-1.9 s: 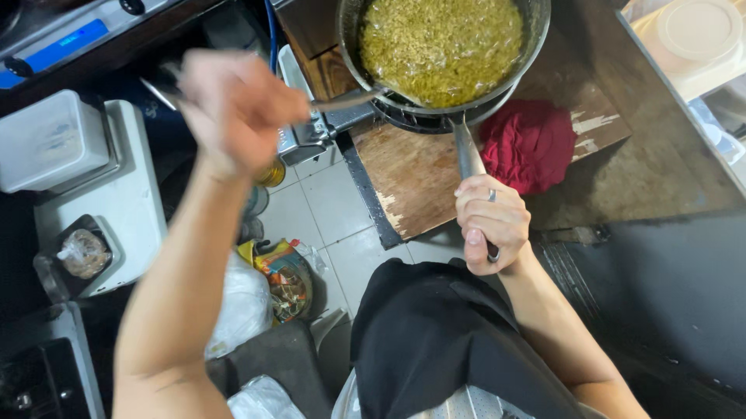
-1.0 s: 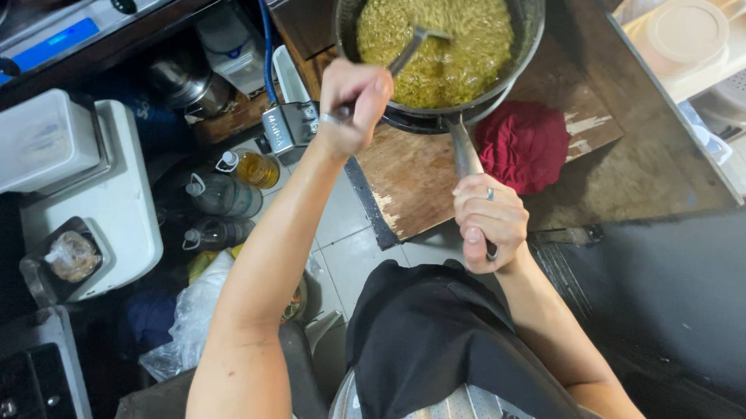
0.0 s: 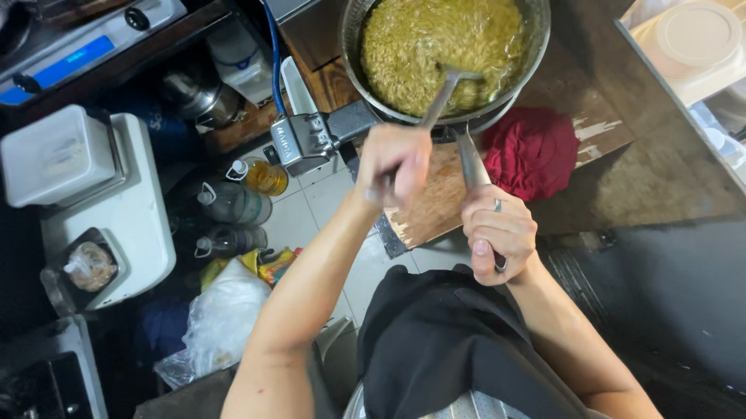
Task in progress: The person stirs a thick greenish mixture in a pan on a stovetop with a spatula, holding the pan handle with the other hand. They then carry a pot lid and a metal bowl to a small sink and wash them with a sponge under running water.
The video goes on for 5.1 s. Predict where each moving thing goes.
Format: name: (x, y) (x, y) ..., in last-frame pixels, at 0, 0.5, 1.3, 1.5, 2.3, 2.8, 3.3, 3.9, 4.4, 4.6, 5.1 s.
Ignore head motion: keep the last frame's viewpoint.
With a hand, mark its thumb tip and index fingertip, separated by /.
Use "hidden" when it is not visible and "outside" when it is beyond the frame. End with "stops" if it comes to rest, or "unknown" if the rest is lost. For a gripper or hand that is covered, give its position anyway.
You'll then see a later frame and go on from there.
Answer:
metal spatula: (429, 119) (363, 32) (381, 44) (402, 30) (326, 62) (400, 152) (406, 58) (317, 95) (408, 108) (401, 107) (405, 125)
frying pan with steel handle: (445, 49) (445, 49) (444, 50) (445, 51) (444, 54) (442, 56) (447, 59) (444, 63) (445, 60) (445, 62) (444, 91)
left hand: (427, 169)/(411, 178) (326, 14)/(315, 49) (358, 36)/(350, 76) (374, 16)/(371, 59) (252, 38)/(255, 87) (384, 202)/(371, 214) (390, 80)/(385, 97) (241, 65)/(260, 104) (403, 143)/(396, 159) (402, 149)/(393, 156) (269, 176)/(262, 169)
right hand: (475, 235)/(479, 243) (473, 234)/(478, 242) (476, 235)/(480, 243) (476, 235)/(478, 244) (476, 232)/(480, 240) (477, 235)/(479, 244) (475, 236)/(479, 244) (478, 232)/(481, 241) (477, 234)/(479, 244) (475, 237)/(476, 244) (492, 231)/(490, 242)

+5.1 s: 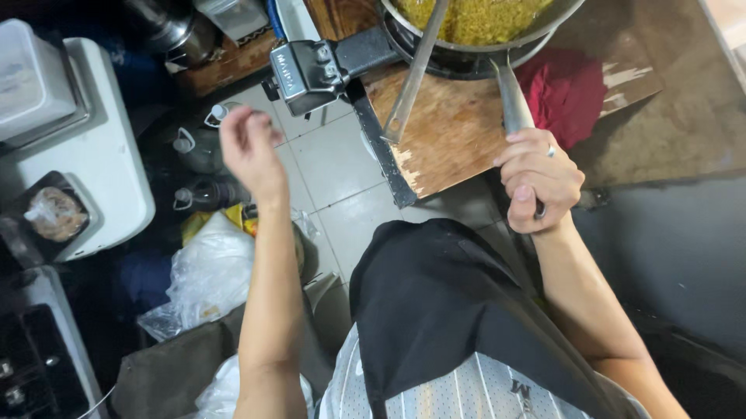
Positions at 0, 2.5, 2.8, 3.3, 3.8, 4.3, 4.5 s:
metal spatula: (420, 61) (420, 61) (420, 61) outside (460, 93) outside outside
frying pan with steel handle: (480, 12) outside outside stops
left hand: (260, 112)/(253, 103) (63, 258)/outside (405, 155)/(375, 94) outside (439, 162)/(432, 174) (446, 33)/(422, 60) outside/(368, 10)
right hand: (517, 179)/(510, 192) (519, 189)/(512, 199) (506, 190)/(504, 197) (487, 188)/(488, 189) (486, 195)/(488, 192) (486, 196)/(491, 196) (489, 192)/(493, 196)

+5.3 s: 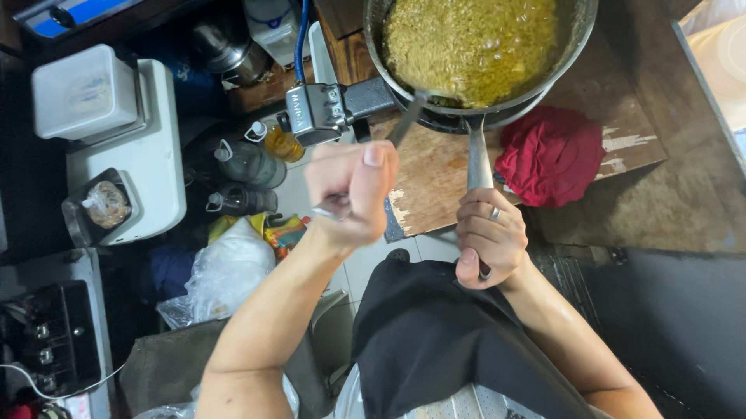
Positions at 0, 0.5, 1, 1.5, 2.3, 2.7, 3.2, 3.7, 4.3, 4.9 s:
metal spatula: (399, 132) (427, 61) (416, 77) (299, 77) (429, 27) (359, 71) (384, 112) (427, 32) (358, 58) (434, 128)
left hand: (367, 143)/(362, 189) (415, 77)/(410, 109) (376, 100)/(358, 125) (172, 38)/(189, 96) (403, 38)/(388, 78) (310, 67)/(311, 116) (348, 112)/(341, 160) (381, 21)/(382, 68) (276, 53)/(265, 91) (408, 170)/(394, 187)
right hand: (462, 241)/(466, 243) (465, 245)/(471, 247) (473, 239)/(475, 245) stops

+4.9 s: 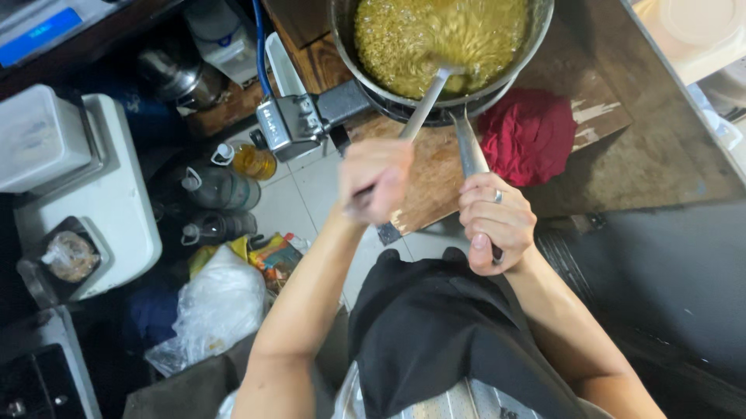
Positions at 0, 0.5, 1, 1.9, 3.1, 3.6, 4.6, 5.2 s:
metal spatula: (414, 125) (378, 39) (304, 85) (417, 41) (389, 143) (401, 38) (389, 119) (377, 7)
left hand: (397, 170)/(385, 189) (338, 30)/(336, 80) (219, 55)/(232, 125) (430, 57)/(417, 91) (354, 176)/(342, 197) (386, 55)/(371, 83) (380, 144)/(363, 180) outside/(339, 47)

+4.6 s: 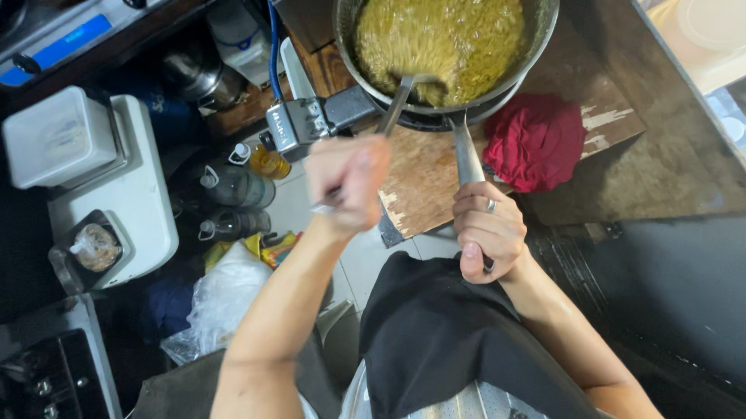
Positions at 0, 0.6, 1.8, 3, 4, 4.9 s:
metal spatula: (386, 126) (380, 14) (392, 64) (278, 97) (382, 58) (376, 147)
left hand: (375, 150)/(361, 185) (342, 3)/(344, 53) (387, 74)/(386, 114) (198, 66)/(213, 113) (348, 71)/(337, 102) (350, 188)/(344, 209)
right hand: (462, 237)/(467, 239) (463, 234)/(467, 239) (463, 241)/(466, 244) (480, 230)/(482, 238) (468, 229)/(471, 237) (465, 236)/(466, 241)

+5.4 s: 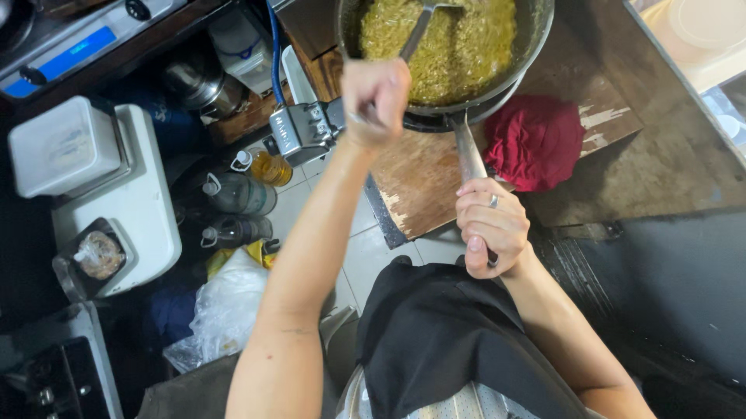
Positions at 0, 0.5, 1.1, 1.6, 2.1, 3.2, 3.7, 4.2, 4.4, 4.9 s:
metal spatula: (408, 50) (328, 103) (368, 113) (414, 58) (320, 85) (399, 101) (374, 131) (374, 131) (374, 131) hidden
frying pan with steel handle: (444, 38) (444, 40) (445, 44) (444, 41) (440, 36) (443, 42) (442, 87) (442, 87) (442, 87) hidden
red cloth: (534, 142) (534, 142) (534, 142) (534, 142) (534, 142) (534, 142) (534, 142) (534, 142) (525, 143) (410, 259)
left hand: (396, 74)/(386, 101) (296, 107)/(293, 144) (358, 133)/(359, 167) (395, 68)/(390, 100) (262, 94)/(283, 98) (386, 150)/(385, 155) (369, 262)/(371, 257) (466, 263)/(466, 254) (499, 267)/(497, 258) (403, 278)/(405, 263)
right hand: (467, 232)/(472, 237) (468, 225)/(472, 234) (468, 234)/(470, 240) (470, 233)/(473, 239) (480, 228)/(482, 237) (472, 236)/(473, 241) (465, 265)/(461, 266) (474, 312)/(458, 303) (506, 156)/(523, 129) (456, 256)/(423, 249)

